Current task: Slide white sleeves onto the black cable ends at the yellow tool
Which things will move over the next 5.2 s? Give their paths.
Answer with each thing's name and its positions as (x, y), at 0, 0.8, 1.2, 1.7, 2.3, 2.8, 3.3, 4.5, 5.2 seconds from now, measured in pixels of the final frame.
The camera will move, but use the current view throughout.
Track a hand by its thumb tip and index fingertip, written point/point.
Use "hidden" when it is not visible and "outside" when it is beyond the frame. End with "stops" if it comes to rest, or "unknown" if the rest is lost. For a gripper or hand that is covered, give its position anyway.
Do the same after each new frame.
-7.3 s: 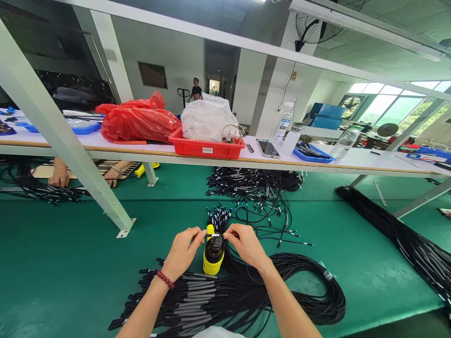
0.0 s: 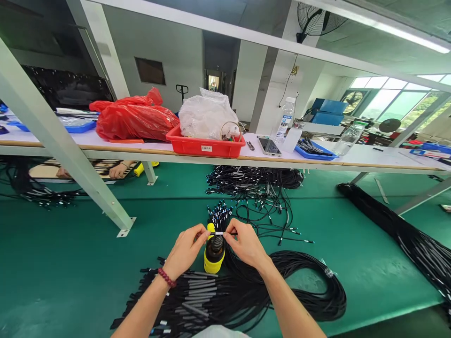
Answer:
left hand: (211, 230)/(206, 243) (209, 227)/(204, 245) (210, 230)/(207, 241) (210, 230)/(205, 242) (209, 232)/(205, 245) (209, 231)/(205, 243) (209, 230)/(204, 245) (207, 228)/(207, 227) (158, 299)/(166, 298)
right hand: (226, 234)/(226, 237) (227, 233)/(224, 237) (228, 233)/(224, 236) (228, 233)/(225, 237) (227, 234)/(227, 240) (227, 234)/(227, 239) (228, 233)/(225, 242) (230, 226)/(228, 232) (246, 237)/(245, 231)

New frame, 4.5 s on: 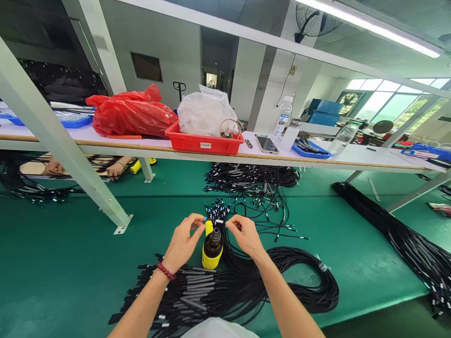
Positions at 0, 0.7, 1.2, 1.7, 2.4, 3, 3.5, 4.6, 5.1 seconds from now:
black cable with white sleeve: hidden hidden (169, 272) (214, 241) (217, 230) stops
left hand: (205, 224)/(205, 223) (155, 295)/(164, 294) (173, 273)/(173, 278) (200, 246)/(202, 249) (206, 226)/(199, 243) (209, 227)/(203, 239) (207, 224)/(202, 240) (206, 224)/(202, 240) (207, 228)/(206, 233)
right hand: (228, 222)/(226, 228) (243, 233)/(242, 227) (222, 256)/(215, 247) (226, 239)/(228, 247) (223, 228)/(227, 234) (223, 228)/(226, 232) stops

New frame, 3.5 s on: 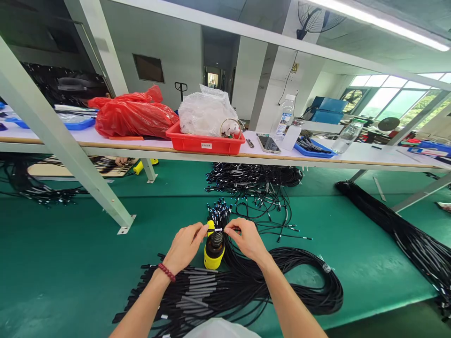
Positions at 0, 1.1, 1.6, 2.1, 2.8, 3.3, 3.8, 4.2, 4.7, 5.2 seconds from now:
left hand: (209, 225)/(204, 241) (208, 225)/(204, 241) (209, 229)/(208, 234) (210, 230)/(208, 234) (209, 228)/(206, 239) (209, 227)/(203, 241) (208, 225)/(202, 243) (195, 234)/(195, 230) (169, 294)/(168, 292) (147, 309)/(157, 306)
right hand: (226, 229)/(224, 234) (227, 229)/(225, 234) (228, 230)/(226, 232) (227, 230)/(226, 234) (226, 230)/(226, 236) (227, 230)/(225, 238) (226, 229)/(225, 240) (244, 216)/(242, 210) (251, 238)/(251, 232) (248, 243)/(246, 238)

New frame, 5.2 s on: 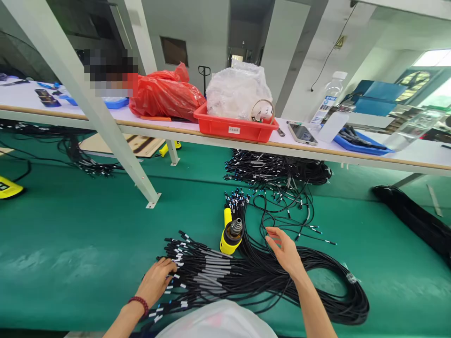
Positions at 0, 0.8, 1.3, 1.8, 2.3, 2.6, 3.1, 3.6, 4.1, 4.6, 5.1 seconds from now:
black cable with white sleeve: (173, 275) (175, 269) (237, 239) (242, 226) (240, 220) stops
left hand: (168, 275)/(177, 275) (177, 270)/(178, 273) (235, 241)/(231, 247) (233, 224)/(222, 235) (231, 213)/(222, 229) (232, 213)/(223, 227) (232, 216)/(227, 222) (232, 212)/(224, 227) (230, 213)/(228, 220) stops
right hand: (267, 236)/(265, 231) (263, 246)/(256, 237) (245, 240)/(247, 250) (249, 225)/(250, 232) (247, 219)/(248, 225) stops

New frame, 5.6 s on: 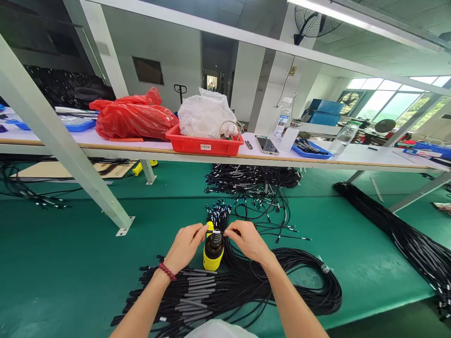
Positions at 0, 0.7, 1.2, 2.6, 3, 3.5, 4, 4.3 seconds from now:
black cable with white sleeve: hidden hidden hidden (161, 325) (146, 315) (204, 265) (214, 250) (217, 248)
left hand: (209, 225)/(202, 244) (207, 226)/(202, 241) (210, 227)/(207, 237) (156, 327)/(164, 327) (142, 312)/(146, 324) (205, 265)/(208, 273) (213, 250)/(212, 257) (209, 251)/(211, 252)
right hand: (226, 230)/(224, 240) (225, 231)/(223, 239) (227, 230)/(226, 237) (245, 252)/(244, 248) (249, 246)/(246, 242) (215, 268)/(210, 266) (226, 251)/(225, 258) (228, 248)/(228, 255)

